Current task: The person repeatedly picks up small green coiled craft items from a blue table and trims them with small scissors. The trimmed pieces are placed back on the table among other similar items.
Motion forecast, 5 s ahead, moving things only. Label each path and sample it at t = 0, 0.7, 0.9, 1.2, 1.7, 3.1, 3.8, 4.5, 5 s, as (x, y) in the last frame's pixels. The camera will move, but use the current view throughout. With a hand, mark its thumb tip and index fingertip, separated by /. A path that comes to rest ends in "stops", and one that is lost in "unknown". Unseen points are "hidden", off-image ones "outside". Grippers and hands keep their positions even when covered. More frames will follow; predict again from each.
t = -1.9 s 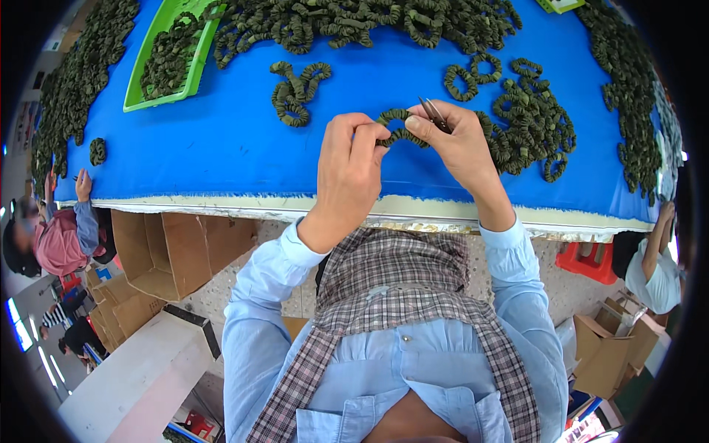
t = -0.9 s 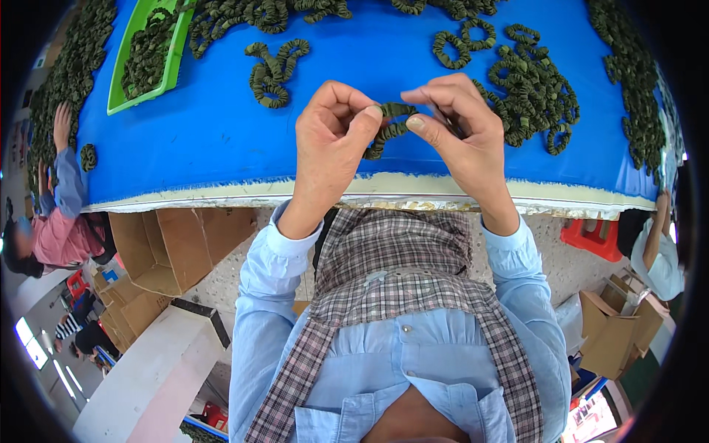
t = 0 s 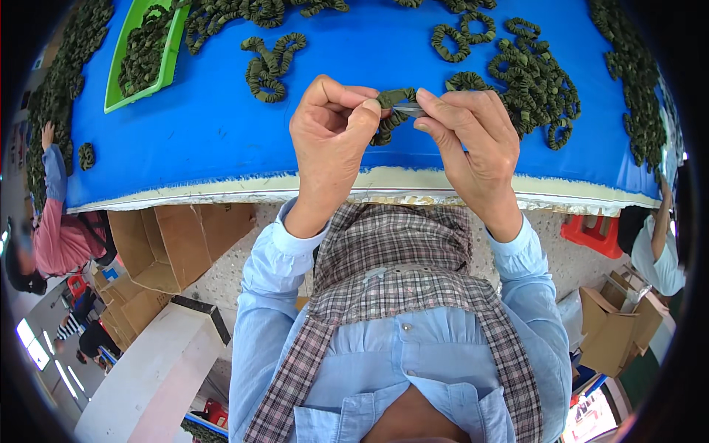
small black-handled thread snips: (414, 110) (427, 102) (426, 100) (422, 98) (416, 102) (434, 133) (446, 111) (415, 112) (427, 111)
left hand: (371, 101)/(361, 102) (377, 103)/(369, 100) (377, 104)/(368, 98) (380, 109)/(369, 101) (381, 109)/(373, 101) (389, 122)/(383, 112) (385, 112)/(380, 106) stops
right hand: (420, 124)/(426, 96) (427, 115)/(433, 90) (427, 114)/(434, 89) (424, 111)/(433, 84) (421, 116)/(426, 89) (415, 122)/(410, 111) (413, 115)/(418, 94) (416, 126)/(432, 107) (423, 120)/(439, 99)

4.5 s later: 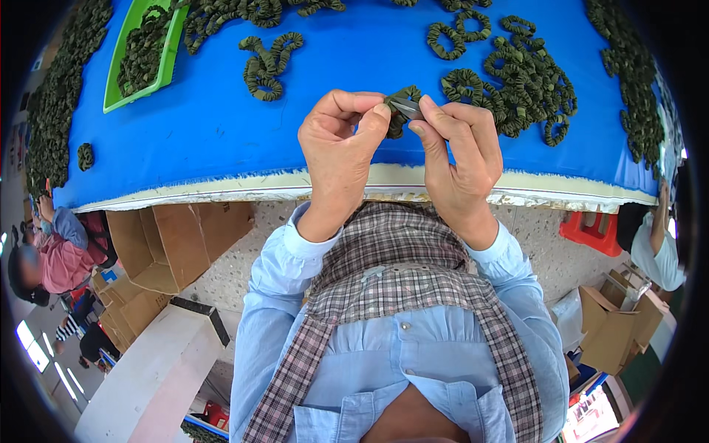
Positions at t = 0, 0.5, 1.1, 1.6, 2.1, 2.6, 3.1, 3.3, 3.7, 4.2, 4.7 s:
small black-handled thread snips: (411, 109) (423, 107) (442, 104) (435, 104) (411, 106) (405, 107) (453, 115) (422, 117) (430, 108) (412, 104) (454, 91)
dark green coiled fabric ring: (400, 110) (393, 107) (397, 110) (381, 99) (376, 96) (378, 98) (377, 95) (377, 95) (371, 92) (378, 92) (379, 96)
left hand: (382, 107)/(377, 103) (382, 112)/(378, 105) (375, 100)/(375, 101) (375, 107)/(362, 102) (381, 105)/(362, 102) (381, 110)/(365, 107) (378, 108)/(365, 102) (375, 113)/(364, 99) (378, 109)/(348, 86) (383, 111)/(375, 91) (383, 109)/(359, 81)
right hand: (412, 122)/(427, 102) (419, 116)/(435, 95) (407, 106)/(411, 92) (405, 104)/(410, 77) (408, 120)/(420, 94) (404, 120)/(414, 95) (410, 111)/(413, 87) (394, 105)/(396, 94) (407, 110)/(417, 86) (406, 113)/(419, 94) (419, 92)/(420, 67)

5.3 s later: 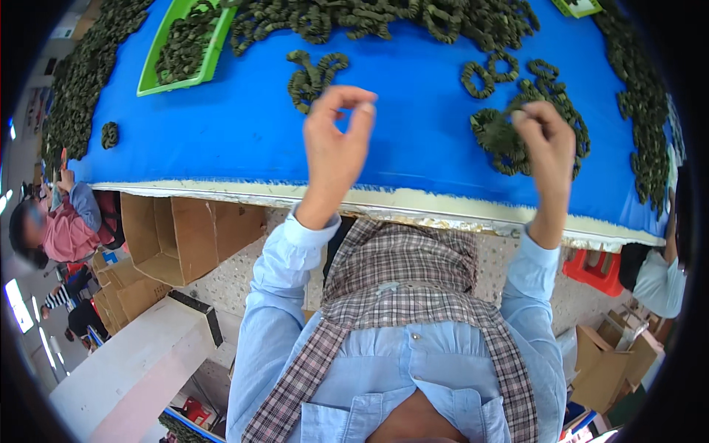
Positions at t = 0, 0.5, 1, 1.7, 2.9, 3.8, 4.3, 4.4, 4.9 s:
small black-handled thread snips: (488, 125) (493, 121) (438, 119) (445, 137) (473, 140) (442, 138) (439, 138) (439, 141) (436, 172)
dark green coiled fabric ring: (304, 92) (305, 87) (382, 90) (415, 110) (434, 122) (436, 117) (434, 118) (433, 118) (428, 116)
left hand: (365, 104)/(365, 97) (319, 82)/(302, 78) (379, 122)/(365, 111) (412, 141)/(403, 130) (432, 154)/(424, 142) (426, 145)/(422, 129) (425, 145)/(419, 129) (425, 145)/(420, 128) (422, 159)/(422, 131)
right hand: (517, 116)/(519, 117) (470, 113)/(479, 110) (414, 126)/(427, 99) (438, 148)/(448, 124) (449, 144)/(440, 144) (439, 149)/(454, 129) (442, 147)/(451, 134) (444, 148)/(453, 135) (430, 147)/(435, 139)

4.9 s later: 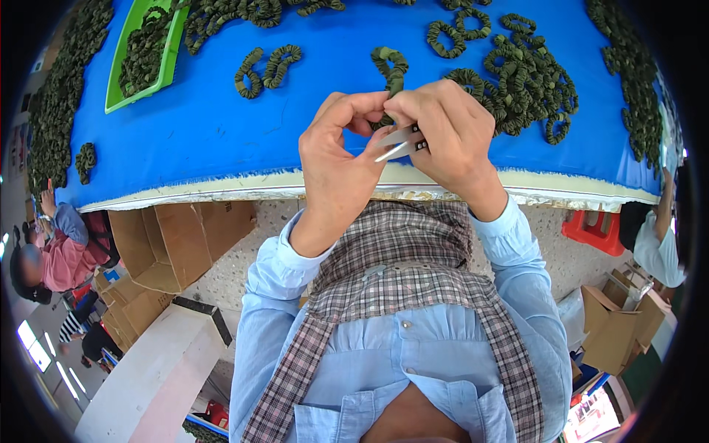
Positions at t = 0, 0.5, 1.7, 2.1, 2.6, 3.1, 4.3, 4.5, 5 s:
small black-handled thread snips: (407, 141) (455, 117) (399, 101) (437, 98) (433, 87) (420, 106) (445, 108) (422, 126) (434, 109)
dark green coiled fabric ring: (390, 81) (385, 80) (384, 81) (401, 100) (398, 111) (398, 106) (400, 103) (401, 98) (397, 95)
left hand: (391, 129)/(387, 99) (385, 117)/(375, 91) (388, 116)/(379, 96) (385, 112)/(385, 94) (374, 102)/(383, 97) (369, 101)/(383, 97) (373, 105)/(382, 95) (386, 107)/(390, 97) (386, 111)/(385, 97)
right hand: (398, 115)/(400, 105) (417, 114)/(422, 94) (404, 110)/(409, 86) (407, 96)/(411, 70) (401, 88)/(407, 68) (415, 113)/(424, 91) (416, 105)/(428, 84) (413, 103)/(411, 91) (417, 82)/(414, 74)

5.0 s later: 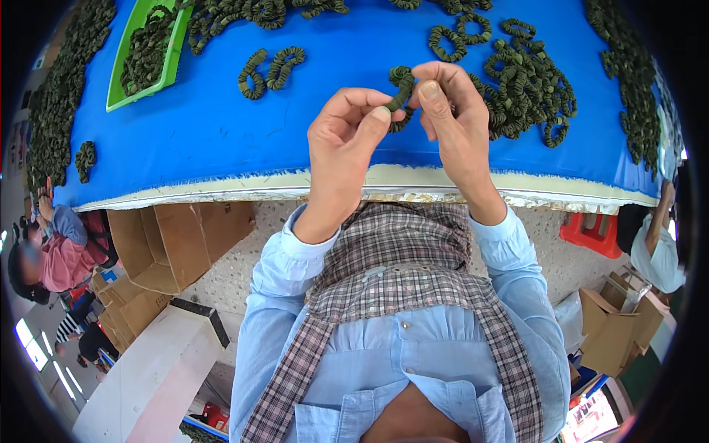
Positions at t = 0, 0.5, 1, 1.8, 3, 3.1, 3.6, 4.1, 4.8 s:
small black-handled thread snips: (436, 111) (446, 96) (447, 129) (430, 107) (381, 82) (384, 90) (383, 103) (442, 127) (457, 133)
dark green coiled fabric ring: (400, 97) (395, 98) (394, 126) (353, 108) hidden hidden hidden hidden hidden
dark green coiled fabric ring: (253, 74) (253, 74) (253, 74) (253, 74) (322, 106) (336, 112) (360, 125) (369, 132) (383, 127)
left hand: (389, 113)/(387, 99) (379, 131)/(364, 120) (381, 160)/(361, 140) (338, 138)/(316, 132) (312, 100)/(313, 85) (326, 104)/(328, 91) (353, 118)/(357, 103) (362, 125)/(366, 109) (376, 113)/(379, 107)
right hand: (419, 85)/(416, 77) (416, 94)/(411, 71) (415, 130)/(410, 104) (398, 109)/(394, 97) (357, 96)/(371, 52) (377, 103)/(380, 69) (387, 116)/(389, 93) (397, 121)/(403, 95) (401, 127)/(404, 132)

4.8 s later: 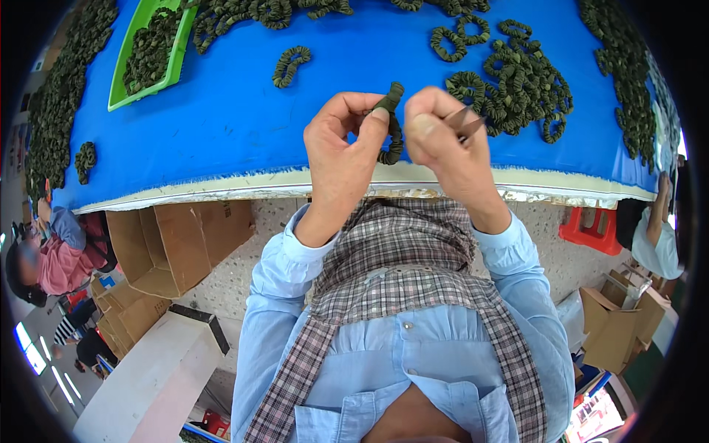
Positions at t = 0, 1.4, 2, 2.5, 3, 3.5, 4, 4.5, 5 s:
small black-handled thread snips: (463, 126) (435, 109) (436, 110) (432, 114) (434, 112) (426, 118) (475, 106) (439, 130) (456, 126)
dark green coiled fabric ring: (390, 123) (390, 131) (392, 136) (392, 141) (394, 140) (396, 143) (400, 139) (402, 116) (398, 102)
left hand: (383, 110)/(385, 104) (387, 111)/(390, 107) (392, 114)/(395, 109) (394, 121)/(399, 117) (395, 121)/(399, 115) (400, 123)/(404, 120) (401, 121)/(403, 116) (393, 110)/(391, 107) (398, 118)/(381, 105)
right hand: (409, 121)/(411, 126) (422, 118)/(440, 97) (424, 119)/(440, 98) (423, 122)/(437, 104) (436, 123)/(446, 105) (430, 128)/(441, 112) (436, 108)/(440, 85) (415, 125)/(421, 102) (423, 136)/(440, 103)

